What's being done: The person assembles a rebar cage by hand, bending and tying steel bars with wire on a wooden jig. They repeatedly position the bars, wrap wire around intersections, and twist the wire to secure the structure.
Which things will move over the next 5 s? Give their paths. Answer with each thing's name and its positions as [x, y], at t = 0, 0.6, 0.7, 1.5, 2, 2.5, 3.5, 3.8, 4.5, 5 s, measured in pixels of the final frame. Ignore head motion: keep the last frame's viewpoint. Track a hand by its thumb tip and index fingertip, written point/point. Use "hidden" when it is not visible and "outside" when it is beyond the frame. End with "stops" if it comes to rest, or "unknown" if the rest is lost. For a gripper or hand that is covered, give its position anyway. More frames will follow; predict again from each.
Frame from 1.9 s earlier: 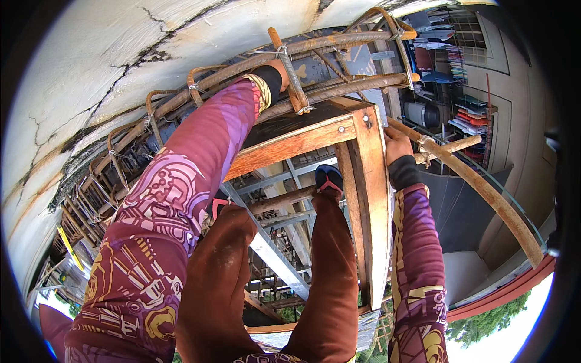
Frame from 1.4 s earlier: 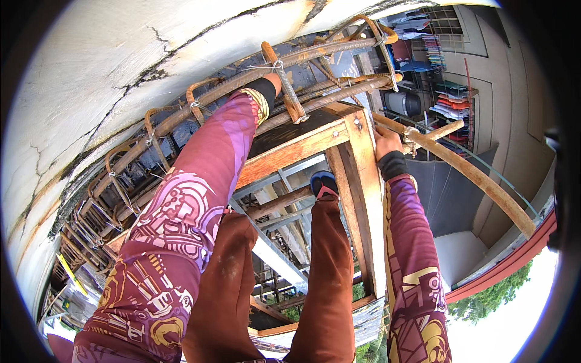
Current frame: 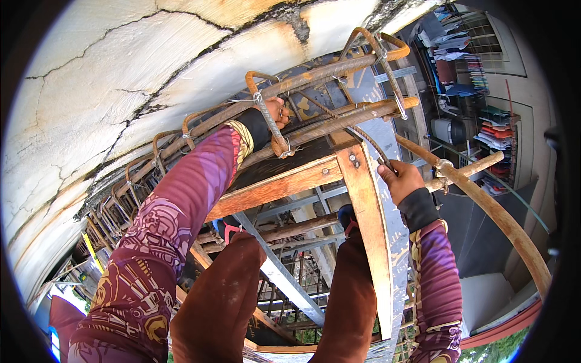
left hand: [283, 100]/[283, 104] [283, 101]/[284, 106] [285, 103]/[286, 107] [291, 96]/[293, 102] [309, 96]/[305, 106] [303, 97]/[306, 102] [302, 97]/[308, 102] [303, 96]/[305, 102] [305, 98]/[311, 105] [305, 98]/[306, 108]
right hand: [379, 167]/[387, 173] [375, 167]/[384, 173] [377, 176]/[387, 176] [390, 171]/[395, 160] [380, 187]/[379, 174] [394, 175]/[395, 163] [409, 156]/[412, 152] [411, 154]/[415, 148] [414, 152]/[414, 140] [416, 151]/[420, 141]

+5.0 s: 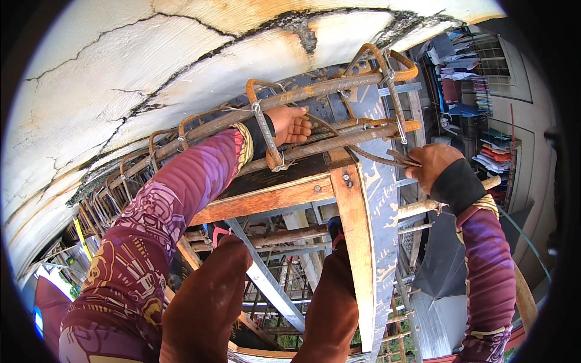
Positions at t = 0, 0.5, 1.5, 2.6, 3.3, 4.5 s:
thin bent rebar rod with a hooked end: [354, 149] [353, 149] [356, 150] [353, 147] [356, 141] [364, 139]
left hand: [304, 108]/[305, 118] [304, 108]/[303, 119] [305, 108]/[303, 121] [293, 103]/[294, 112] [285, 104]/[291, 110] [289, 106]/[293, 108]
right hand: [410, 171]/[415, 161] [409, 173]/[414, 163] [406, 174]/[419, 169] [399, 167]/[417, 166] [399, 160]/[411, 181] [402, 173]/[410, 174]

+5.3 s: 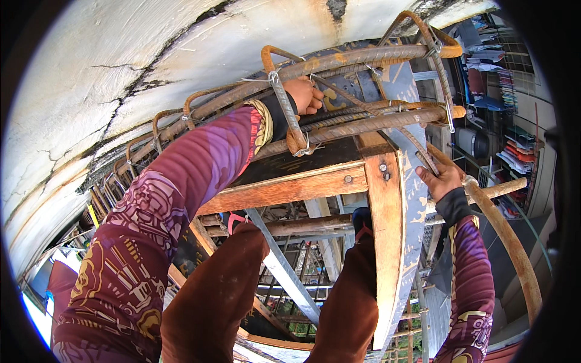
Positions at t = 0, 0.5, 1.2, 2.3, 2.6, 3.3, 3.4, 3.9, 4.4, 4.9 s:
left hand: [313, 83]/[314, 85] [314, 78]/[320, 85] [318, 85]/[323, 84] [322, 87]/[330, 85] [325, 86]/[333, 83] [336, 93]/[343, 94] [334, 92]/[341, 93] [334, 91]/[342, 92] [325, 100]/[327, 101] [339, 86]/[341, 97]
right hand: [418, 169]/[428, 182] [424, 167]/[434, 165] [446, 169]/[451, 159] [427, 183]/[436, 184] [425, 190]/[429, 194] [410, 196]/[413, 207] [405, 197]/[410, 208] [407, 199]/[418, 211] [405, 197]/[406, 205] [423, 206]/[426, 196]

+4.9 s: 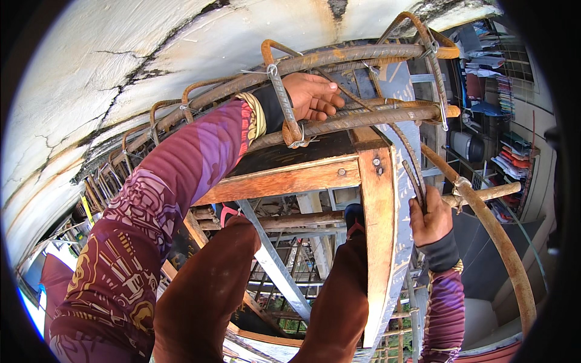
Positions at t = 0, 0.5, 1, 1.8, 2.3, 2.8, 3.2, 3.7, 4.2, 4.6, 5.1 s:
thin bent rebar rod with a hooked end: [389, 124] [389, 122] [386, 130] [386, 132] [382, 129] [382, 128] [383, 128] [383, 130] [381, 129] [377, 128] [373, 126]
left hand: [336, 83]/[338, 94] [342, 85]/[345, 101] [338, 81]/[334, 100] [339, 85]/[335, 98] [323, 87]/[319, 98] [331, 77]/[328, 90] [335, 80]/[327, 94] [311, 85]/[309, 90] [305, 99]/[301, 98] [263, 125]/[279, 123] [306, 155]/[281, 135]
right hand: [415, 204]/[419, 194] [413, 207]/[417, 198] [446, 182]/[443, 163] [454, 170]/[464, 160] [449, 164]/[467, 163] [451, 167]/[467, 164] [474, 179]/[485, 166] [460, 171]/[463, 165] [451, 168]/[450, 158] [423, 178]/[422, 176] [392, 148]/[404, 151]

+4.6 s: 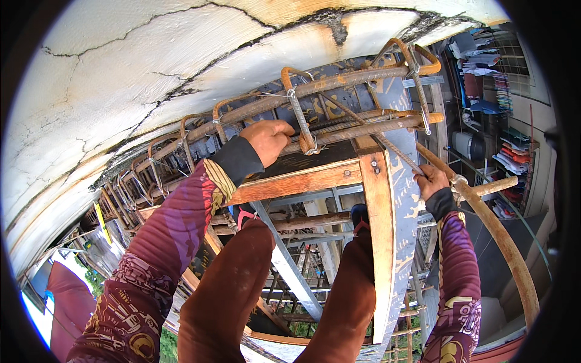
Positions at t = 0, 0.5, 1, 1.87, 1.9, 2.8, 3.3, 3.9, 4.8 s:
left hand: [277, 137]/[290, 135] [316, 161]/[294, 145] [314, 167]/[293, 147] [317, 180]/[292, 155] [317, 179]/[292, 154] [316, 172]/[291, 149] stops
right hand: [419, 177]/[418, 175] [390, 152]/[401, 154] [386, 167]/[393, 174] [394, 161]/[396, 177] [392, 164]/[392, 179] [395, 164]/[405, 172] [395, 165]/[402, 174] stops

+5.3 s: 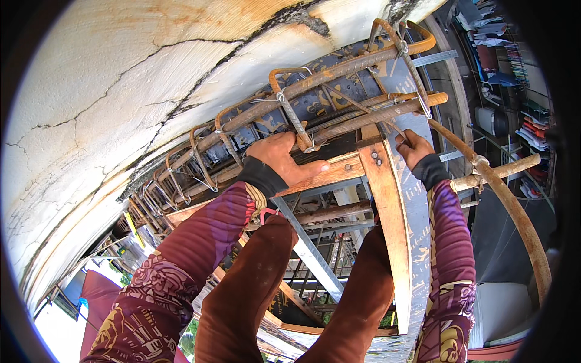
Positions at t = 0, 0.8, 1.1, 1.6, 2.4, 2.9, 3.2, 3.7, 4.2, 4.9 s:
thin bent rebar rod with a hooked end: [383, 121] [389, 107] [405, 119] [398, 141] [406, 149] [405, 178] stops
left hand: [323, 169]/[298, 147] [322, 169]/[299, 144] [320, 170]/[297, 149] [319, 168]/[297, 148] [321, 167]/[300, 147] [322, 168]/[299, 148] [324, 170]/[301, 141] [325, 171]/[300, 137] [319, 173]/[295, 136] [305, 168]/[286, 135]
right hand: [399, 142]/[405, 146] [403, 134]/[403, 150] [424, 158]/[425, 175] [421, 186]/[420, 202] [414, 200]/[418, 197] [420, 241]/[422, 237] [401, 251]/[414, 250] [402, 247]/[412, 249] [393, 246]/[405, 253] unknown

